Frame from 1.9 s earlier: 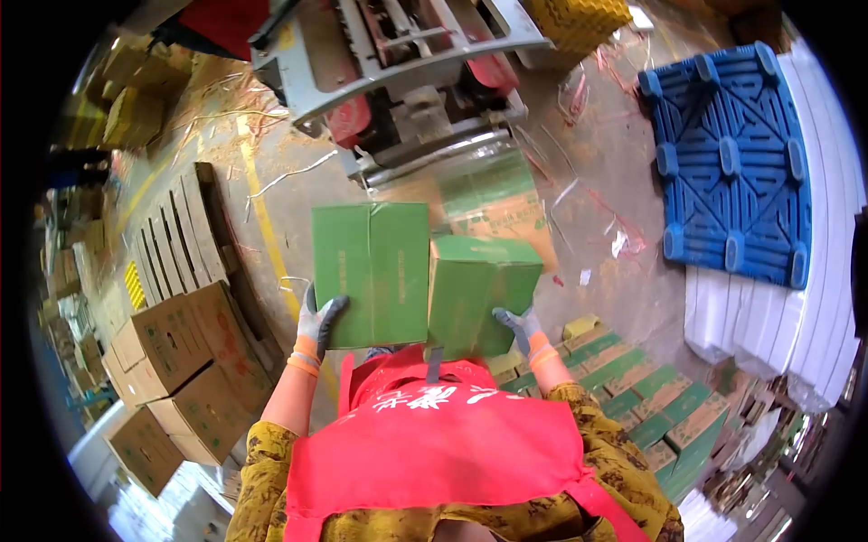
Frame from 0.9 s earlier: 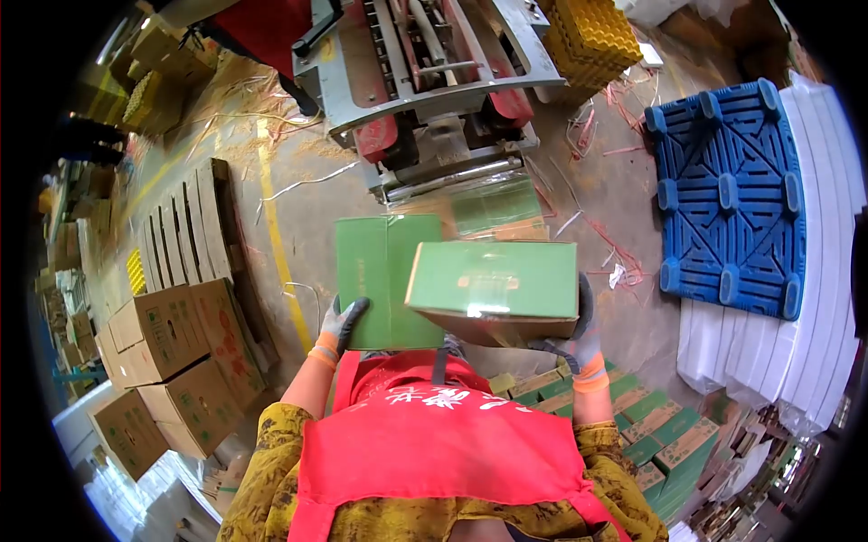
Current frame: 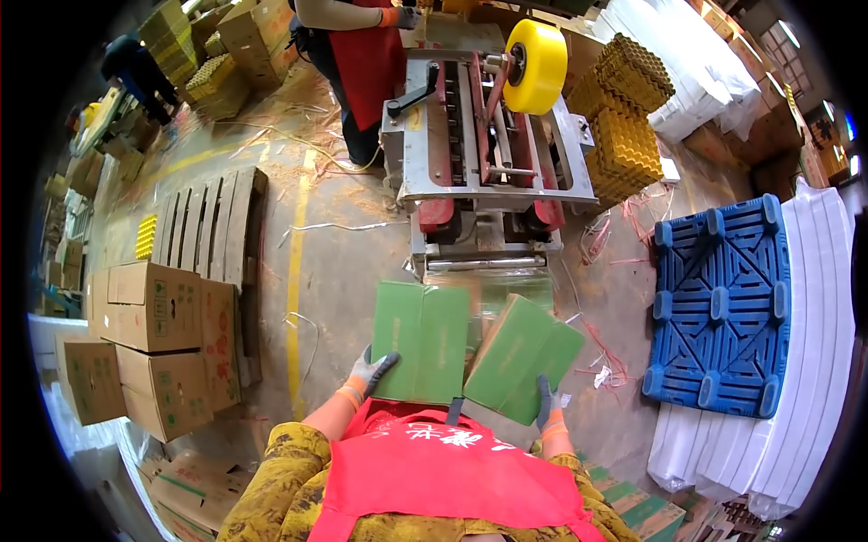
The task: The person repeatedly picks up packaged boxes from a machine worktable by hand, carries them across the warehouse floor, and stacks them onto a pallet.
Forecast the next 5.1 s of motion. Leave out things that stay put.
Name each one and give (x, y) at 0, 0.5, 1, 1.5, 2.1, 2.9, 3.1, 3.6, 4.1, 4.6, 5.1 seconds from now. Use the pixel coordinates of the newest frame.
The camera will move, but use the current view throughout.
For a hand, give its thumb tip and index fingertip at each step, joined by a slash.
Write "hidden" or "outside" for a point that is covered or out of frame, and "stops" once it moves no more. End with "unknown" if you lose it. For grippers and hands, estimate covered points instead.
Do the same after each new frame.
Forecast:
green cardboard box: (420, 341) (455, 338) (422, 357) (430, 361) (460, 336) (455, 331) (465, 335) (441, 354) (446, 387) (454, 392) (415, 381)
green cardboard box: (522, 359) (545, 333) (540, 322) (538, 324) (559, 324) (570, 320) (553, 325) (542, 321) (545, 314) (542, 333) (598, 332)
left hand: (393, 357)/(384, 347) (433, 354)/(423, 348) (414, 369)/(409, 378) (415, 371)/(413, 383) (434, 373)/(412, 369) (427, 374)/(409, 366) (433, 376)/(409, 367) (423, 360)/(410, 366) (444, 391)/(437, 404) (469, 409)/(460, 408) (395, 416)/(397, 403)
right hand: (542, 377)/(543, 369) (574, 337)/(582, 327) (567, 348)/(573, 317) (572, 343)/(570, 320) (581, 339)/(576, 334) (580, 334)/(570, 333) (575, 339)/(570, 337) (571, 336)/(571, 310) (582, 324)/(566, 303) (579, 339)/(576, 302) (631, 348)/(622, 339)

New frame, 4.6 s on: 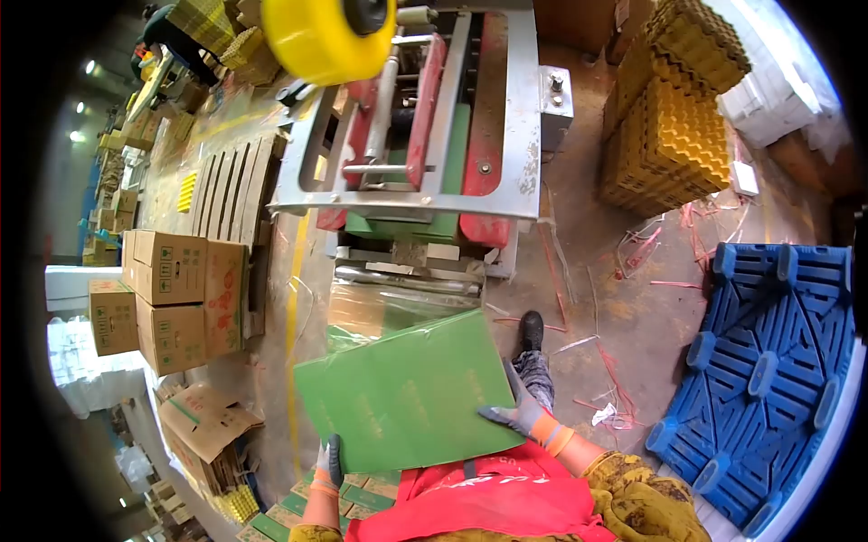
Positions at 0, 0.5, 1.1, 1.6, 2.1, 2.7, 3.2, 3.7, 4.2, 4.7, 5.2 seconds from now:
green cardboard box: (332, 413) (283, 392) (301, 350) (305, 370) (208, 375) (175, 226) (188, 535) outside outside outside outside
green cardboard box: (431, 390) (509, 412) (508, 396) (510, 364) (616, 341) (380, 478) outside outside outside outside outside
green cardboard box: (407, 217) (407, 217) (399, 317) (390, 370) (326, 375) (221, 315) outside outside outside outside outside
left hand: (331, 437)/(341, 429) (254, 416)/(272, 404) (271, 365)/(281, 358) (275, 387)/(284, 380) (197, 431)/(208, 406) (165, 264)/(184, 252) (214, 465)/(251, 478) outside outside outside outside
right hand: (483, 414)/(509, 358) (534, 465)/(538, 442) (526, 438)/(543, 400) (525, 392)/(534, 361) (586, 458)/(607, 406) outside outside (190, 541)/outside outside outside outside

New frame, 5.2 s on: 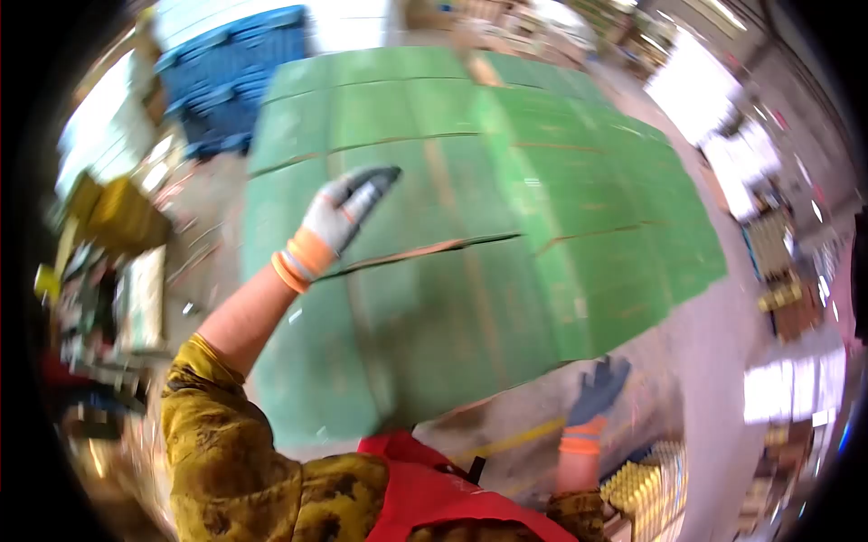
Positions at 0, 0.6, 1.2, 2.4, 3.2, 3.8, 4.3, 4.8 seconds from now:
green cardboard box: hidden (91, 311) (87, 296) (87, 268) (112, 368) (123, 341) (111, 331) (100, 325)
green cardboard box: hidden hidden hidden hidden (105, 299) (142, 282) (131, 262) (130, 251)
left hand: (378, 185)/(390, 172) (126, 337)/(139, 342) (108, 303)/(114, 331) (105, 307)/(91, 314) (122, 392)/(133, 389) (130, 361)/(138, 368) (118, 355)/(120, 362) (105, 343)/(109, 352)
right hand: (618, 372)/(623, 358) (241, 395)/(260, 352) (117, 271)/(121, 256) (111, 274)/(109, 277) (101, 280)/(110, 260) (143, 273)/(147, 259) (134, 250)/(140, 238) (136, 234)/(139, 233)

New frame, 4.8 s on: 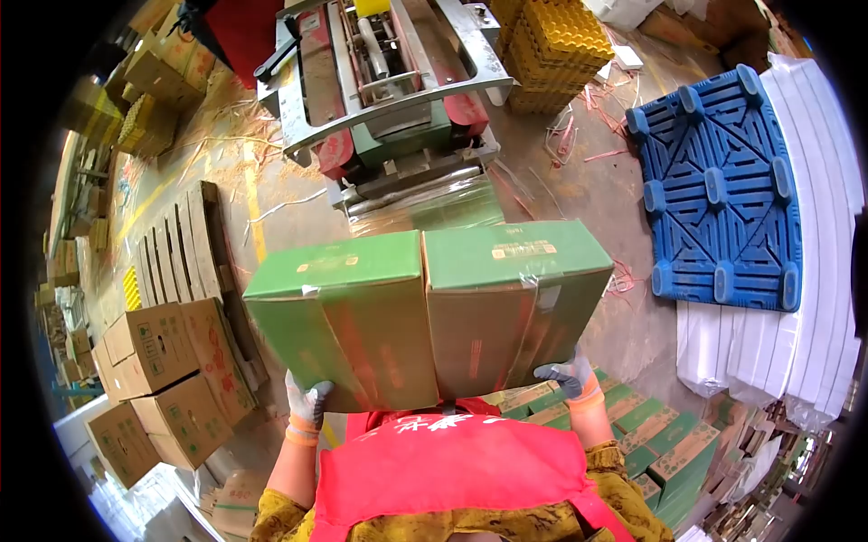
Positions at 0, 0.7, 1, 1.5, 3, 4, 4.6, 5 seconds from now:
green cardboard box: (346, 318) (335, 247) (334, 304) (328, 307) outside hidden hidden hidden
green cardboard box: (513, 305) (537, 190) (538, 271) (529, 259) outside hidden hidden hidden
green cardboard box: (403, 135) (403, 135) (413, 244) (405, 273) outside hidden hidden hidden
green cardboard box: hidden hidden hidden hidden hidden (463, 310) (439, 297) (351, 321)
left hand: (327, 377)/(317, 359) (308, 277)/(313, 275) (310, 327)/(312, 320) (304, 331)/(307, 324) outside (492, 374)/(484, 341) (424, 323)/(398, 297) (365, 399)/(300, 371)
right hand: (540, 374)/(546, 330) (576, 221)/(568, 215) (574, 289)/(572, 275) (562, 272)/(560, 252) outside outside (477, 306)/(494, 278) (458, 260)/(477, 210)

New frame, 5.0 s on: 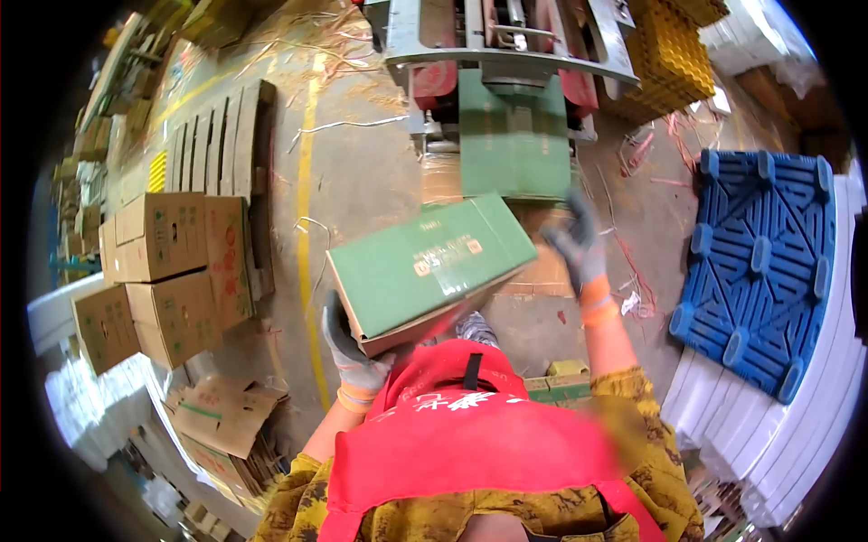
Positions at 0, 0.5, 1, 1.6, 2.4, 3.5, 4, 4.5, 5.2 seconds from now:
green cardboard box: (431, 268) (363, 237) (434, 248) (405, 186) (385, 236) outside hidden hidden hidden
green cardboard box: (513, 138) (524, 223) (529, 272) (633, 226) (592, 242) outside hidden hidden hidden
green cardboard box: hidden hidden (510, 97) (510, 97) (484, 231) outside hidden hidden hidden
green cardboard box: hidden hidden hidden hidden (511, 99) hidden hidden (514, 267) (697, 431)
green cardboard box: hidden hidden hidden hidden hidden hidden hidden (515, 141) (639, 320)
left hand: (398, 353)/(332, 303) (338, 259)/(323, 244) (387, 261)/(390, 258) (352, 199)/(370, 204) (343, 251)/(353, 255) outside outside (448, 185)/(444, 180) (605, 340)/(600, 331)
right hand: (541, 236)/(571, 193) (536, 274)/(580, 244) (545, 304)/(566, 281) (660, 259)/(655, 249) (626, 259)/(625, 243) outside outside (543, 327)/(544, 315) (669, 475)/(671, 452)

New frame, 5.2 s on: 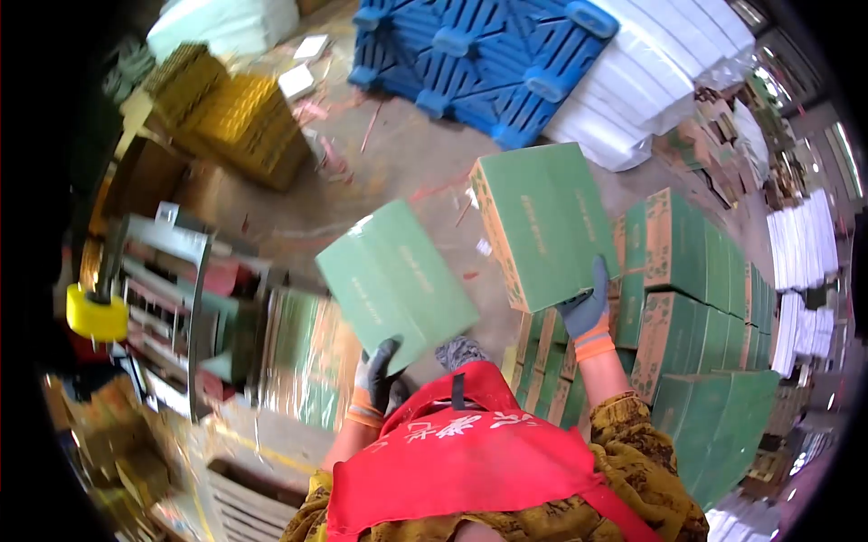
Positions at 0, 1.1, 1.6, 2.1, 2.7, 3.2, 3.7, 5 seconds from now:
green cardboard box: (545, 224) (783, 229) (788, 339) (786, 317) hidden hidden hidden hidden
green cardboard box: (396, 285) (775, 170) (793, 287) (780, 293) hidden hidden hidden hidden
green cardboard box: (233, 339) (233, 339) (233, 339) (233, 339) (233, 339) (342, 396) (339, 359) (794, 128)
green cardboard box: hidden hidden hidden hidden (253, 356) (253, 356) (249, 350) (730, 354)
left hand: (386, 345)/(390, 335) (752, 165)/(749, 164) (784, 290)/(776, 291) (754, 254)/(754, 264) (747, 216)/(748, 241) (376, 426)/(386, 452) (385, 374)/(385, 379) (757, 161)/(773, 191)
right hand: (602, 261)/(577, 248) (791, 248)/(780, 250) (792, 345)/(783, 345) (788, 322)/(783, 325) (528, 342)/(511, 383) (357, 351)/(330, 373) (274, 334)/(240, 301) (729, 265)/(725, 292)

